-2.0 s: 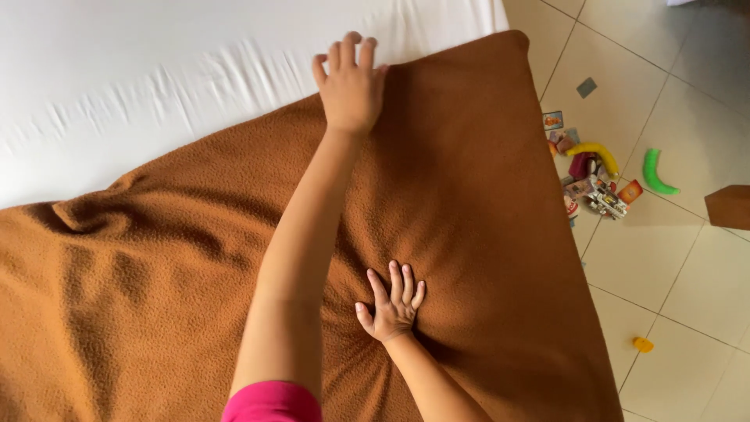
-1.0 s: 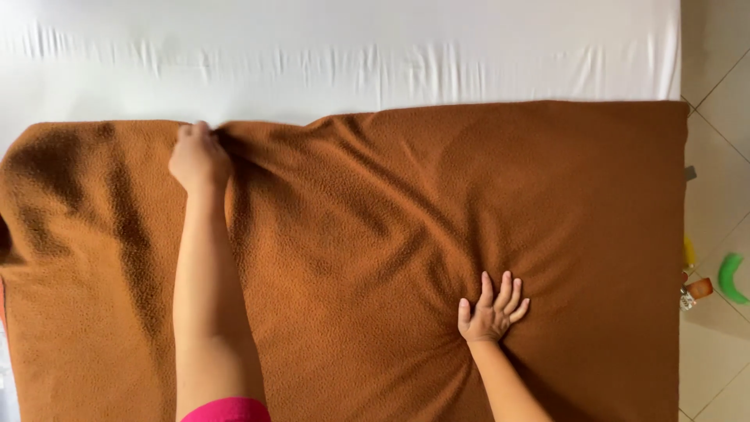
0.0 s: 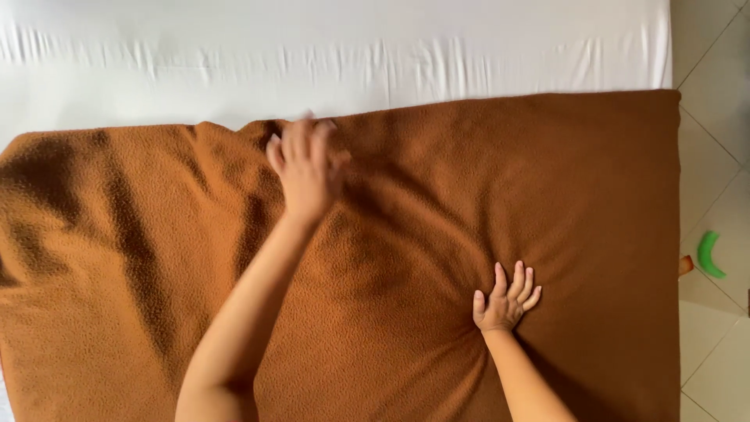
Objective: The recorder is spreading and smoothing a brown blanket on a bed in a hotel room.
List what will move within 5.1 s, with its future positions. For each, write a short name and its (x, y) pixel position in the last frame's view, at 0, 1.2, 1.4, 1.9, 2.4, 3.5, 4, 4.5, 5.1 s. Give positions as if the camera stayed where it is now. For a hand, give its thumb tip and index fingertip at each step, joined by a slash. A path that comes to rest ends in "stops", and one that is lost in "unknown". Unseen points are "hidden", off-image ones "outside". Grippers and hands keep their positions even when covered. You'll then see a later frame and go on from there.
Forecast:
brown fleece blanket: (346, 322) (317, 293) (313, 311) (322, 311) (320, 327) (313, 297) (308, 331) (314, 356) (319, 319)
left hand: (344, 156)/(327, 127) (277, 382)/(233, 366) outside/(272, 419) outside outside outside outside outside outside
right hand: (478, 290)/(500, 264) (456, 309)/(479, 287) (419, 420)/(436, 396) outside outside outside outside outside outside

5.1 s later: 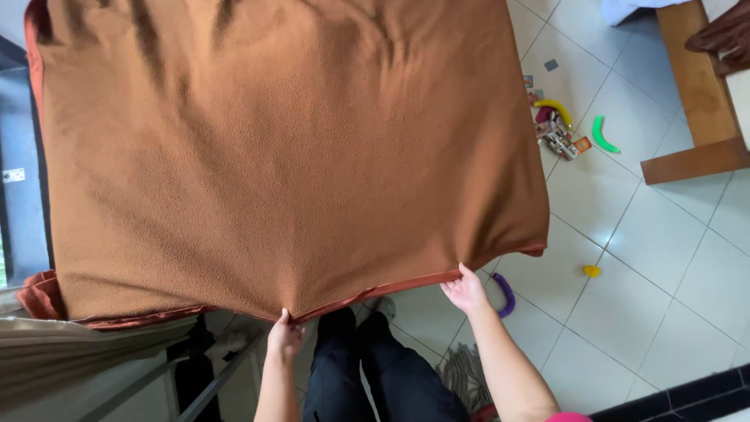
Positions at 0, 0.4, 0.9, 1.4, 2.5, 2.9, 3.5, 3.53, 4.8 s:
brown fleece blanket: (287, 105) (299, 94) (312, 96) (310, 100) (304, 128) (306, 129) (260, 69) (262, 70) (268, 68)
left hand: (284, 306)/(294, 308) (275, 299)/(282, 300) (277, 301)/(281, 306) (297, 294)/(282, 298) (128, 214)/(116, 227) (90, 215)/(92, 225) (88, 47)/(73, 40) (92, 45)/(77, 37) (107, 28)/(88, 10)
right hand: (460, 264)/(451, 265) (539, 238)/(527, 232) (583, 242)/(574, 236) (545, 248)/(552, 248) (232, 160)/(236, 128) (212, 132)/(219, 106) (227, 114)/(238, 90) (227, 115)/(239, 90) (224, 117)/(239, 97)

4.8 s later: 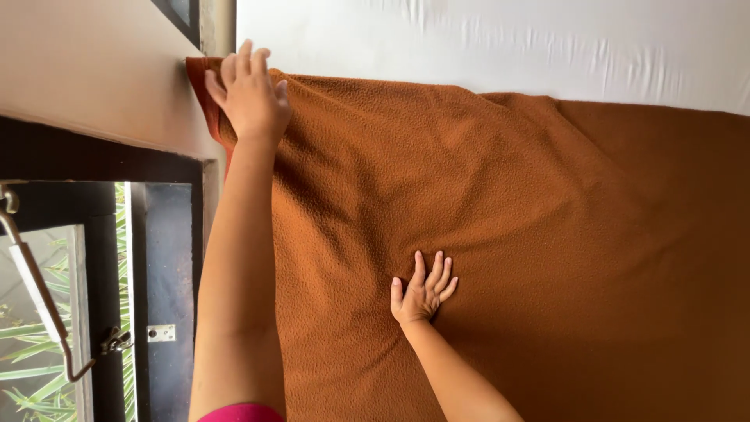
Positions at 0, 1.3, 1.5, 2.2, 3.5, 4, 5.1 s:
brown fleece blanket: (504, 299) (494, 279) (492, 283) (487, 286) (482, 306) (467, 310) (472, 388)
left hand: (279, 85)/(260, 50) (223, 162)/(216, 170) (176, 178)/(176, 186) (180, 220)/(193, 225) (192, 331)/(193, 329) (212, 386)/(207, 388) outside
right hand: (395, 276)/(421, 252) (399, 272)/(424, 249) (399, 274)/(425, 249) (402, 273)/(428, 250) outside/(427, 400) outside outside

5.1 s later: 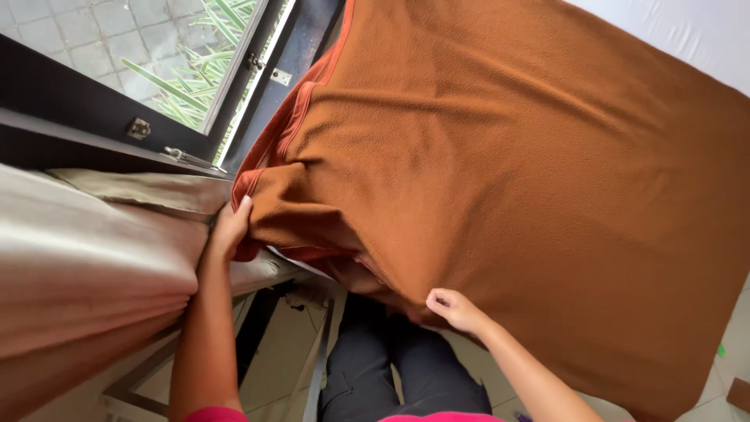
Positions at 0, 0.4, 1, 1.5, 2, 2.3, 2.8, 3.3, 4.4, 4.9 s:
brown fleece blanket: (516, 188) (502, 181) (498, 179) (504, 173) (524, 178) (520, 169) (541, 157) (544, 157) (549, 170) (612, 185)
left hand: (247, 197)/(252, 194) (253, 201)/(259, 190) (338, 258)/(318, 262) (290, 255)/(303, 241) (277, 268)/(277, 259) (279, 269)/(279, 262) (299, 260)/(308, 256) (447, 300)/(452, 302) (419, 333)/(411, 342) (548, 352)/(553, 327)
right hand: (427, 303)/(432, 309) (417, 302)/(422, 305) (425, 311)/(424, 302) (414, 322)/(430, 304) (444, 324)/(441, 314) (521, 333)/(519, 323) (543, 379)/(543, 363) (557, 372)/(573, 371) outside/(629, 402) (631, 419)/(611, 401)

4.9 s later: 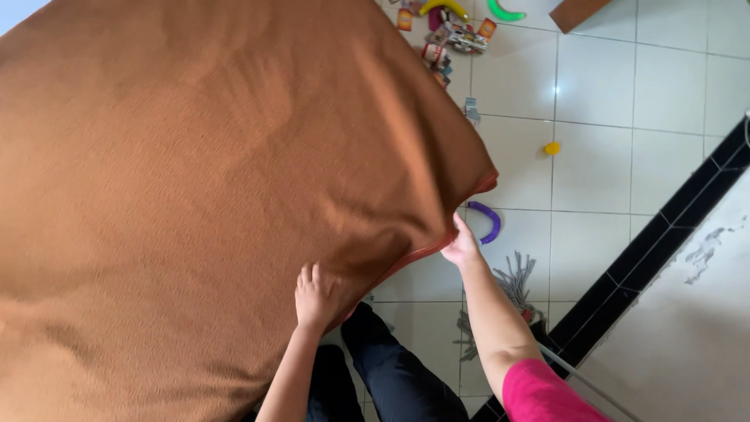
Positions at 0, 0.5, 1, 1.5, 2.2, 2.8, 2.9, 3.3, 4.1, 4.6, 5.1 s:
brown fleece blanket: (182, 152) (203, 121) (196, 117) (163, 189) (147, 223) (133, 220) (125, 219) (77, 248) (104, 247) (120, 231) (116, 245)
left hand: (339, 282)/(321, 263) (360, 297)/(325, 240) (361, 294)/(324, 239) (352, 295)/(325, 236) (138, 408)/(112, 418) outside outside outside outside outside (17, 386)/(35, 388)
right hand: (455, 210)/(441, 213) (503, 171)/(482, 170) (512, 179)/(502, 178) (468, 186)/(494, 171) (256, 308)/(245, 286) (147, 319)/(132, 287) (129, 317)/(119, 282) (107, 314)/(94, 286) (102, 319)/(81, 286) (112, 316)/(97, 286) (85, 310)/(69, 279)

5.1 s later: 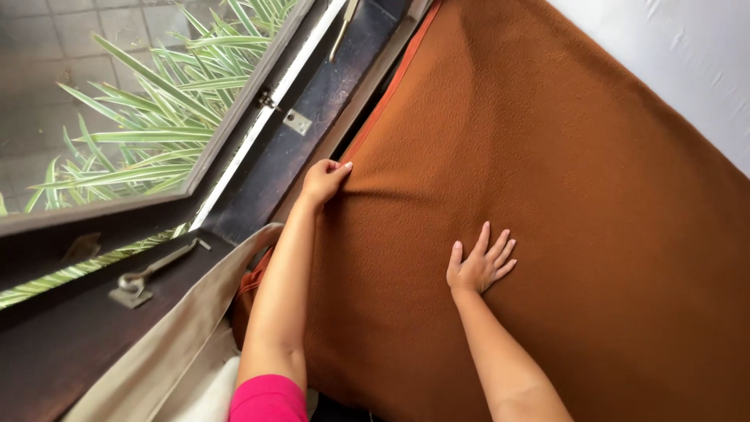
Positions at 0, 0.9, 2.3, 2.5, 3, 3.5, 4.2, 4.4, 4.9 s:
brown fleece blanket: (516, 246) (521, 248) (512, 233) (519, 248) (523, 258) (519, 254) (544, 291) (542, 281) (534, 246)
left hand: (350, 166)/(340, 172) (385, 112)/(377, 132) (232, 276)/(229, 270) (215, 275)/(220, 277) (299, 327)/(314, 313) (351, 364)/(356, 359) (344, 409)/(359, 408) (338, 395)/(345, 397) (339, 397)/(331, 385)
right hand: (457, 243)/(489, 225) (462, 251)/(491, 236) (440, 339)/(461, 317) (436, 378)/(454, 356) outside/(456, 414) outside outside outside outside

